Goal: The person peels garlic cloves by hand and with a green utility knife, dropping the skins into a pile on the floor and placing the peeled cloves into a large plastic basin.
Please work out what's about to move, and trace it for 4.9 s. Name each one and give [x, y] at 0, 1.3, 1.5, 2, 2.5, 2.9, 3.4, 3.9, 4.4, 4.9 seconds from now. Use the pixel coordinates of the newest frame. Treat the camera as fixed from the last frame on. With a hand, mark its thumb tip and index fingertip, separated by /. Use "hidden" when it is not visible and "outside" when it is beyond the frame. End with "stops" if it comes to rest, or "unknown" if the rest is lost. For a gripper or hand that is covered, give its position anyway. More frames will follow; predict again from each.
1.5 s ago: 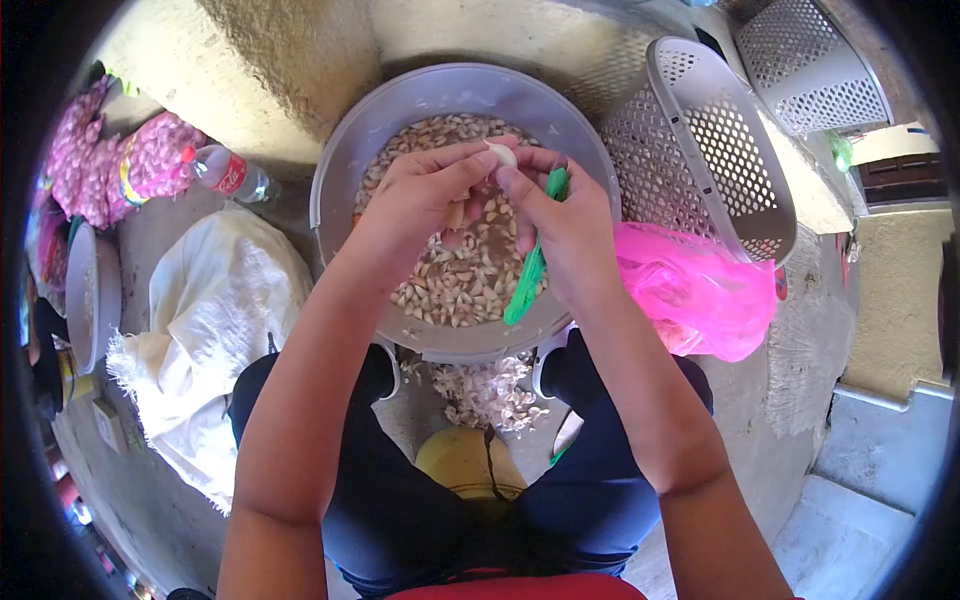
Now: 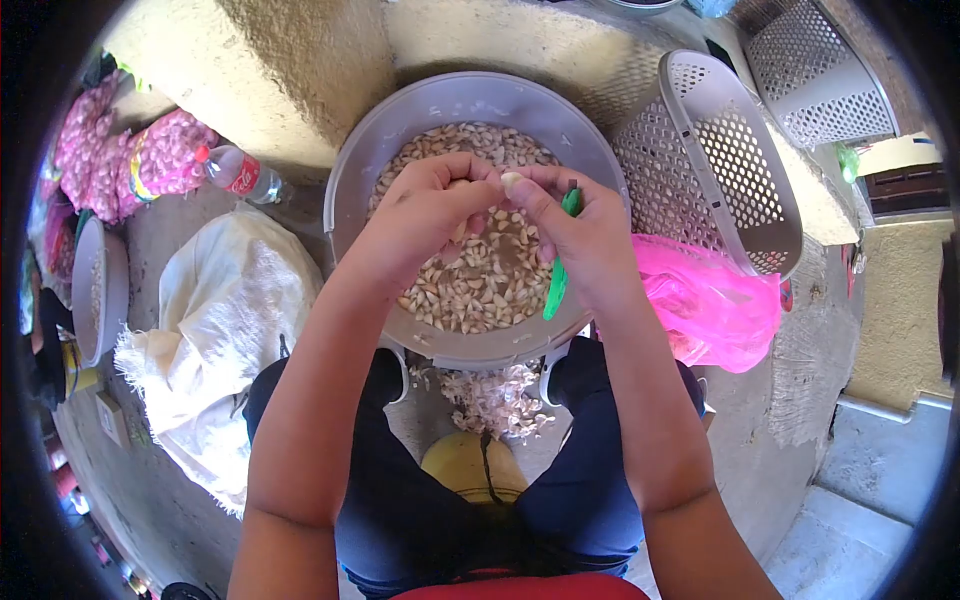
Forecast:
green utility knife: [562, 252] [575, 261] [578, 257] [676, 215] [583, 242] [514, 367] [566, 365] [557, 372] [553, 220] [568, 250]
garlic clove: [511, 183] [551, 192] [543, 200] [695, 127] hidden hidden hidden hidden hidden hidden
garlic clove: hidden hidden hidden hidden hidden hidden hidden [490, 175] [495, 188] [523, 176]
handful of garlic cloves: [458, 229] [453, 218] [454, 222] [455, 209] [456, 197] [456, 187] [471, 183] [452, 194] [460, 192] [471, 191]
piece of garlic skin: hidden [509, 185] [507, 184] [500, 186] [540, 212] hidden hidden hidden hidden hidden
left hand: [499, 187]/[496, 196] [492, 176]/[489, 184] [492, 175]/[489, 184] [483, 174]/[484, 188] [522, 199]/[520, 211] [459, 148]/[496, 153] [463, 166]/[495, 155] [469, 166]/[486, 155] [489, 183]/[490, 165] [493, 182]/[499, 162]
right hand: [514, 190]/[512, 184] [562, 196]/[534, 166] [550, 201]/[528, 177] [725, 143]/[697, 136] [530, 219]/[531, 189] [521, 381]/[500, 371] [503, 408]/[499, 403] [482, 407]/[485, 399] [509, 213]/[513, 180] [529, 184]/[533, 174]

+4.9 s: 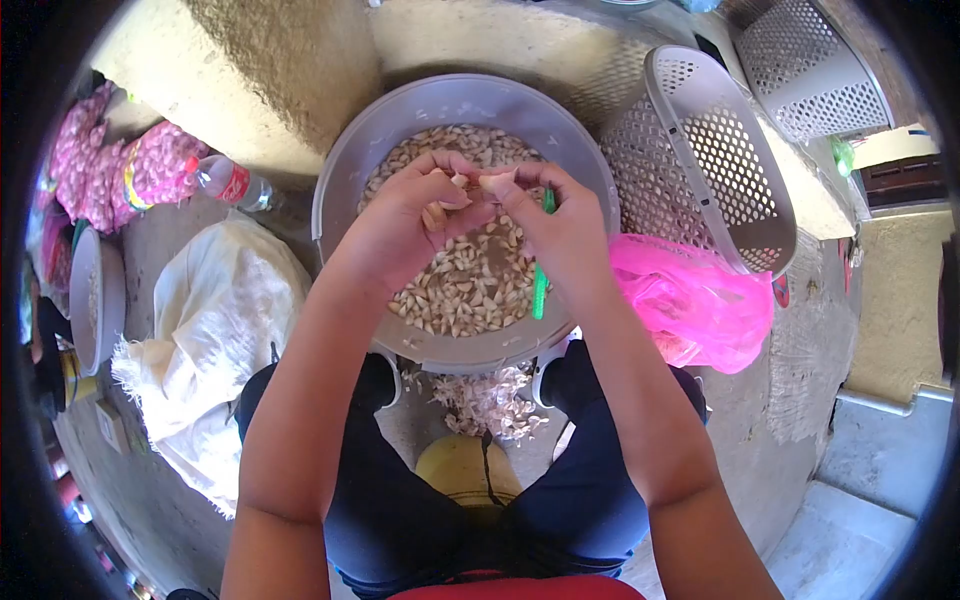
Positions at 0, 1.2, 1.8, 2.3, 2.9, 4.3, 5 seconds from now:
green utility knife: [543, 255] [557, 243] [545, 263] [547, 260] [545, 263] [538, 277] [542, 292]
garlic clove: [495, 181] [498, 192] [499, 186] [495, 193] [493, 202] [490, 206] [499, 234]
handful of garlic cloves: [441, 199] [449, 226] [444, 208] [438, 200] [440, 205] [428, 186] [439, 208]
left hand: [462, 190]/[470, 168] [474, 195]/[479, 197] [480, 192]/[484, 199] [478, 205]/[473, 196] [476, 212]/[473, 208] [460, 190]/[450, 188] [491, 217]/[484, 217]
right hand: [500, 189]/[506, 179] [504, 199]/[510, 181] [508, 190]/[502, 182] [499, 195]/[497, 187] [494, 208]/[495, 193] [495, 205]/[491, 218] [504, 220]/[490, 242]

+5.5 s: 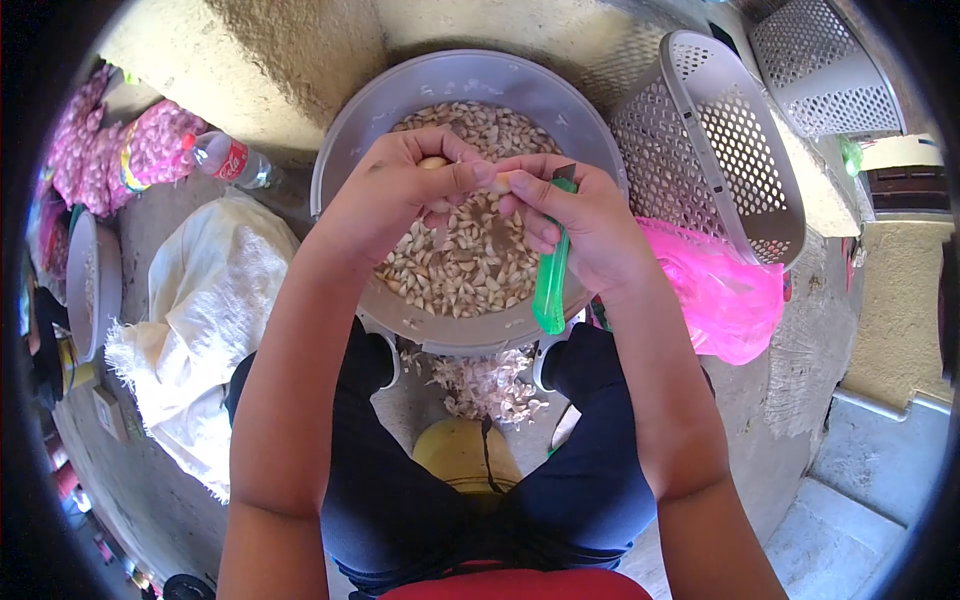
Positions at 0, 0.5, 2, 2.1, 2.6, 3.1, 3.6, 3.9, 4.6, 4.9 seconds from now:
green utility knife: [555, 255] [569, 258] [546, 260] [541, 260] [550, 236] [562, 198] [567, 192] [563, 197] [563, 203] [572, 202]
garlic clove: [502, 181] [509, 205] [510, 170] [507, 169] [502, 157] [513, 173] [518, 168] [510, 188] [511, 201] [515, 185]
handful of garlic cloves: [435, 167] [444, 228] [457, 185] [456, 183] [450, 210] [453, 216] [449, 197] [439, 177] [458, 197] [451, 186]
left hand: [485, 168]/[477, 176] [491, 178]/[494, 198] [500, 186]/[493, 190] [499, 185]/[492, 192] [487, 165]/[490, 174] [494, 177]/[496, 189] [492, 168]/[497, 181] [485, 196]/[483, 185] [482, 218]/[478, 204] [491, 196]/[498, 199]
right hand: [516, 178]/[502, 171] [531, 190]/[514, 188] [515, 170]/[495, 166] [512, 169]/[493, 165] [487, 188]/[492, 155] [497, 197]/[509, 164] [497, 199]/[511, 163] [493, 215]/[512, 188] [497, 229]/[517, 200] [503, 216]/[514, 177]

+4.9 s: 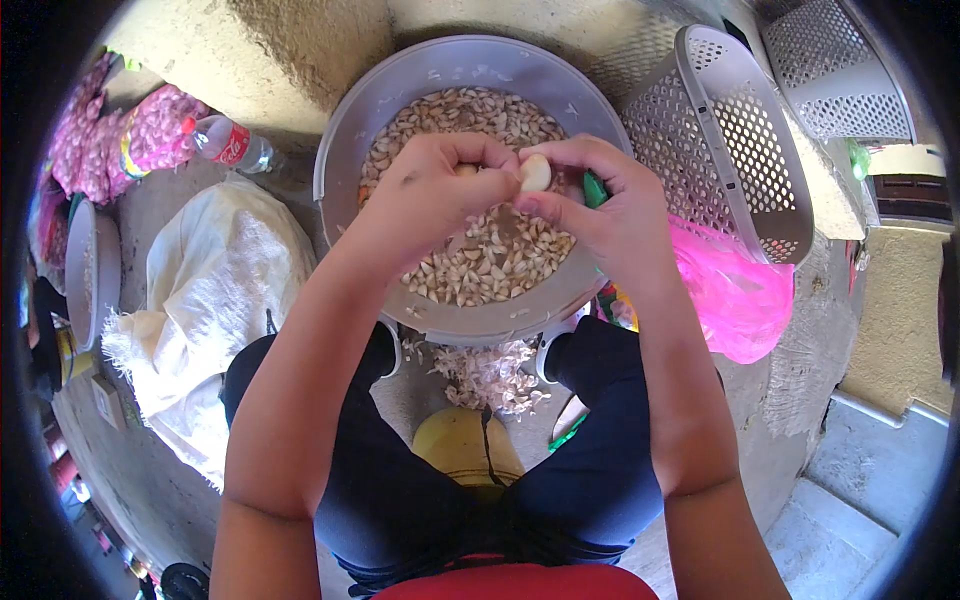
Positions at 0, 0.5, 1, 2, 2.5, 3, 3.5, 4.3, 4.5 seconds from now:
green utility knife: [594, 192] [582, 246] [565, 249] [590, 243] [592, 240] [580, 235] [575, 244] [557, 256] [555, 256]
garlic clove: [534, 172] [540, 156] [534, 155] [535, 181] [528, 186] [524, 173] [550, 150] stops
handful of garlic cloves: [466, 171] [477, 167] [474, 196] [469, 156] [469, 165] [463, 155] hidden hidden hidden
left hand: [509, 183]/[515, 186] [522, 169]/[519, 171] [504, 145]/[504, 163] [526, 157]/[513, 161] [510, 176]/[503, 168] [505, 155]/[497, 167] [530, 158]/[519, 174] [521, 163]/[517, 170] [524, 169]/[521, 173]
right hand: [521, 204]/[533, 164] [536, 162]/[529, 150] [542, 153]/[526, 145] [540, 179]/[535, 157] [530, 188]/[533, 174] [527, 176]/[530, 158] [560, 147]/[557, 136] [565, 154]/[546, 141] [572, 148]/[548, 142]

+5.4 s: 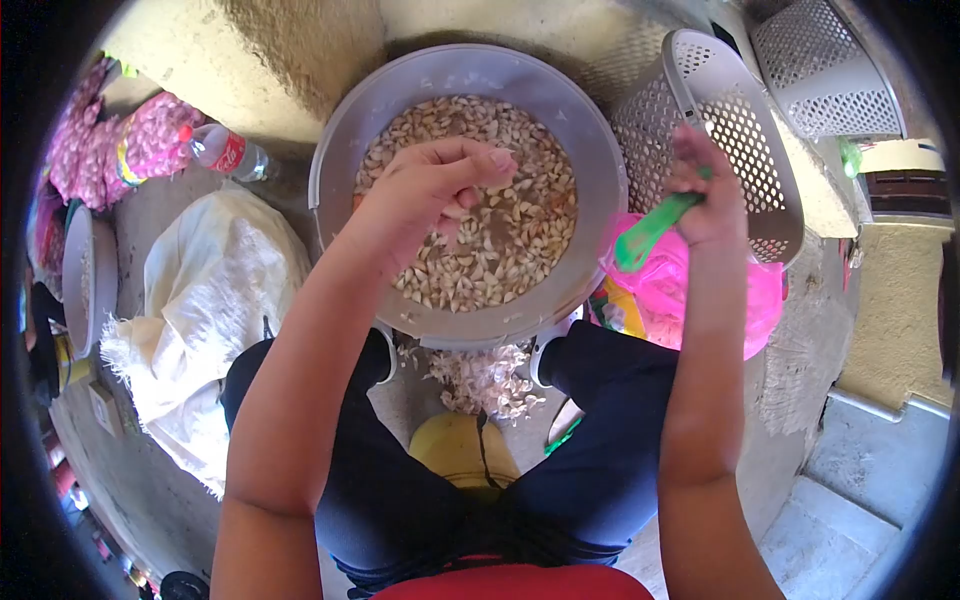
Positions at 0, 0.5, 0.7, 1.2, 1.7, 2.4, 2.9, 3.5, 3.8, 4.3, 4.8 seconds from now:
green utility knife: [662, 217] [568, 260] [566, 266] [574, 325] [577, 361] [559, 258] [561, 257] [561, 255] [553, 258] [555, 268] [548, 274]
garlic clove: hidden hidden hidden [452, 145] [483, 146] [520, 168] [526, 177] [524, 178] [519, 185] [539, 175] [530, 182]
handful of garlic cloves: hidden [479, 177] [474, 175] [436, 177] [448, 180] [461, 177] [470, 175] [470, 179] [472, 182] [481, 183] [483, 192]
left hand: [504, 157]/[506, 176] [535, 200]/[526, 169] [530, 200]/[518, 166] [442, 133]/[462, 137] [477, 132]/[490, 145] [512, 164]/[503, 172] [509, 188]/[492, 182] [504, 191]/[489, 187] [502, 196]/[486, 196] [514, 198]/[508, 186] [507, 201]/[505, 186]
right hand: [701, 135]/[686, 130] [536, 176]/[532, 180] [538, 182]/[528, 185] [486, 355]/[476, 346] [488, 411]/[467, 400] [519, 177]/[521, 171] [532, 169]/[528, 173] [533, 169]/[527, 175] [523, 177]/[517, 184] [556, 161]/[547, 179] [544, 171]/[538, 184]

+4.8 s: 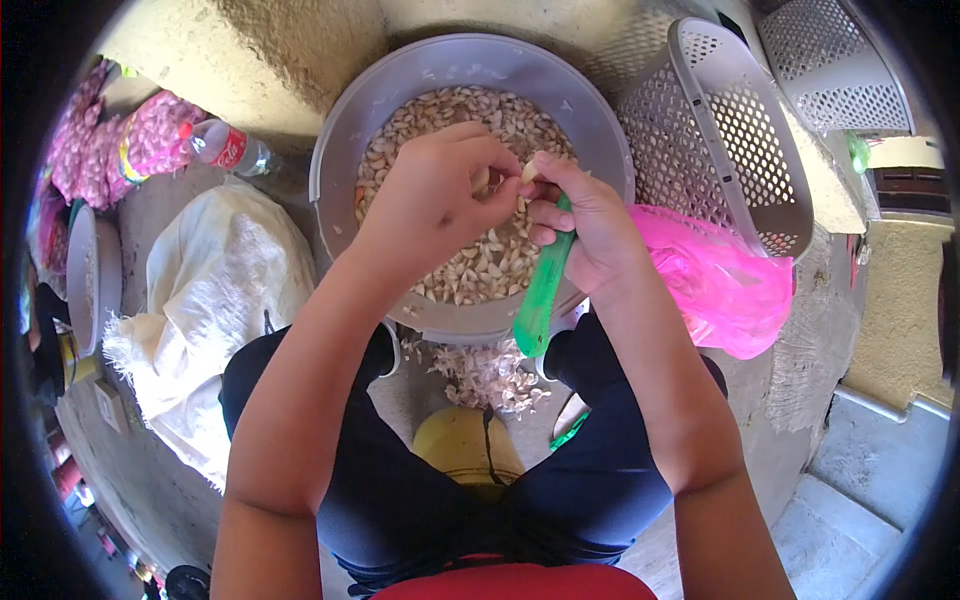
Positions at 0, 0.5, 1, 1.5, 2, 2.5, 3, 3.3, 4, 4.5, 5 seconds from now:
green utility knife: [549, 267] [540, 286] [562, 275] [557, 262] [549, 268] [550, 266] [541, 266] [557, 247] [557, 257] [545, 258] [548, 258]
handful of garlic cloves: [480, 181] [477, 181] [473, 180] [485, 186] [477, 178] [473, 173] [457, 162] [455, 162] [461, 170] stops
left hand: [505, 191]/[504, 175] [501, 202]/[506, 180] [506, 175]/[514, 159] [507, 189]/[508, 176] [509, 186]/[504, 174] [511, 176]/[509, 158] [500, 157]/[501, 156] [499, 158]/[504, 158] [505, 178]/[493, 173] [504, 177]/[498, 171] [501, 186]/[487, 177]
right hand: [544, 159]/[538, 173] [539, 170]/[534, 186] [564, 150]/[537, 172] [547, 152]/[549, 175] [545, 153]/[531, 180] [559, 146]/[536, 166] [553, 154]/[538, 158] [535, 162]/[523, 151] [534, 176]/[518, 159] [534, 166]/[513, 150] [519, 167]/[496, 160]

